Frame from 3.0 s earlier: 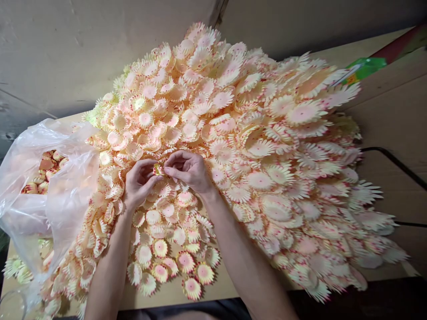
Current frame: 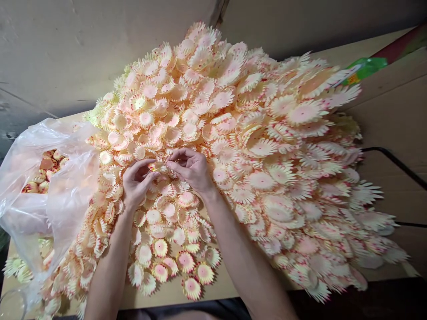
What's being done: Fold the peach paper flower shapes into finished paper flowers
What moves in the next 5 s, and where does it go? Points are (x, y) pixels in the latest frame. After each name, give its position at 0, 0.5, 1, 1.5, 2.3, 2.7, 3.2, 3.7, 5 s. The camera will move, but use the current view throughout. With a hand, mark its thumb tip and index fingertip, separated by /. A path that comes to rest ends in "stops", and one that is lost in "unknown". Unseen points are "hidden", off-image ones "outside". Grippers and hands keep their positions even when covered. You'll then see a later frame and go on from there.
left hand: (161, 174)/(155, 162) (166, 180)/(162, 165) (165, 177)/(162, 164) (165, 178)/(162, 164) (166, 178)/(162, 164) (163, 176)/(158, 163) (164, 178)/(160, 164) (164, 178)/(160, 164) (156, 171)/(157, 173)
right hand: (167, 164)/(172, 162) (163, 171)/(164, 167) (168, 166)/(171, 164) (163, 170)/(166, 166) (164, 170)/(167, 166) (167, 165)/(170, 163) (164, 168)/(168, 165) (163, 169)/(167, 165) (159, 172)/(165, 167)

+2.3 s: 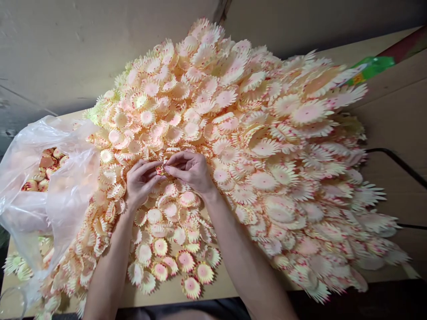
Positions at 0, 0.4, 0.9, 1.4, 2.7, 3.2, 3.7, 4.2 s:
left hand: (166, 177)/(162, 163) (163, 175)/(158, 162) (165, 177)/(161, 163) (165, 177)/(160, 163) (156, 170)/(158, 171) (156, 169)/(157, 172) (158, 170)/(159, 172) (159, 170)/(159, 167)
right hand: (164, 168)/(168, 165) (167, 164)/(171, 162) (164, 167)/(169, 164) (164, 168)/(167, 164) (159, 171)/(165, 165) (161, 167)/(169, 164) (161, 167)/(171, 163) (166, 161)/(176, 158)

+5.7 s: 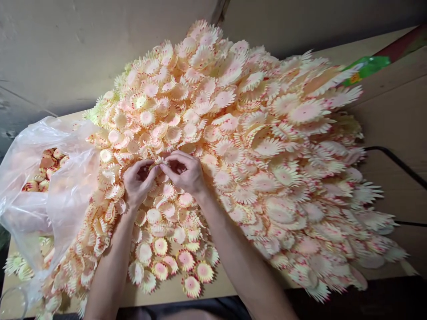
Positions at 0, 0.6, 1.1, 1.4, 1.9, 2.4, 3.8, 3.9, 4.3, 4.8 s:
small stack of peach paper flower shapes: (157, 163) (158, 166) (162, 170) (158, 166) (161, 166) (158, 163) (157, 167) stops
left hand: (158, 169)/(154, 164) (163, 173)/(156, 163) (169, 182)/(163, 164) (164, 178)/(159, 158) (166, 180)/(161, 161) (153, 166)/(153, 158) (165, 178)/(157, 160) (165, 178)/(158, 161) (166, 180)/(160, 164) (163, 175)/(159, 162)
right hand: (162, 167)/(163, 166) (165, 161)/(178, 155) (161, 168)/(168, 166) (163, 164)/(172, 160) (162, 172)/(168, 165) (168, 159)/(172, 158) (163, 168)/(167, 166) (161, 171)/(165, 168) (162, 171)/(166, 167) (165, 167)/(171, 164)

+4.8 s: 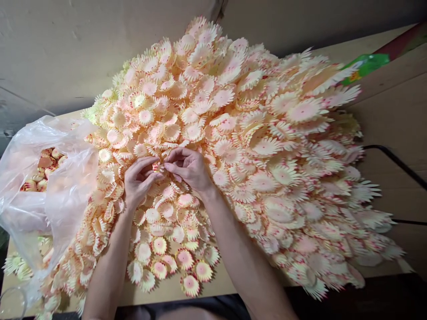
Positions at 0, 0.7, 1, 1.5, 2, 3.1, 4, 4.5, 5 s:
left hand: (162, 174)/(158, 160) (166, 180)/(162, 164) (163, 176)/(155, 162) (163, 175)/(157, 160) (164, 177)/(159, 161) (165, 178)/(160, 164) (155, 165)/(154, 162) (168, 179)/(160, 161) (167, 181)/(160, 163)

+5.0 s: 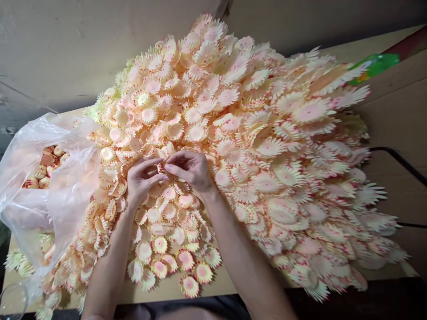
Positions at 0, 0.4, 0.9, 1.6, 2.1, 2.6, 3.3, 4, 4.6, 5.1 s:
right hand: (165, 168)/(167, 165) (164, 170)/(167, 165) (164, 170)/(166, 165) (168, 166)/(166, 166) (164, 174)/(166, 166) (164, 173)/(167, 167) (167, 164)/(170, 162) (165, 169)/(167, 165) (175, 156)/(178, 154) (166, 166)/(169, 164)

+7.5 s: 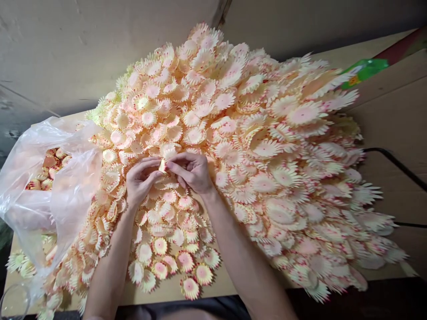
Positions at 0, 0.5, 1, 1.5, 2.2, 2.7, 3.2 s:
peach paper flower shape: hidden hidden (180, 161) (178, 166) (190, 160) hidden hidden
left hand: (163, 173)/(161, 163) (164, 174)/(161, 160) (156, 167)/(155, 161) (164, 173)/(162, 166) (157, 168)/(153, 157) (164, 178)/(156, 157) (166, 181)/(161, 163)
right hand: (167, 166)/(168, 165) (166, 169)/(167, 164) (168, 163)/(169, 163) (164, 169)/(166, 165) (176, 155)/(176, 153) (165, 167)/(166, 166) (165, 172)/(165, 168)

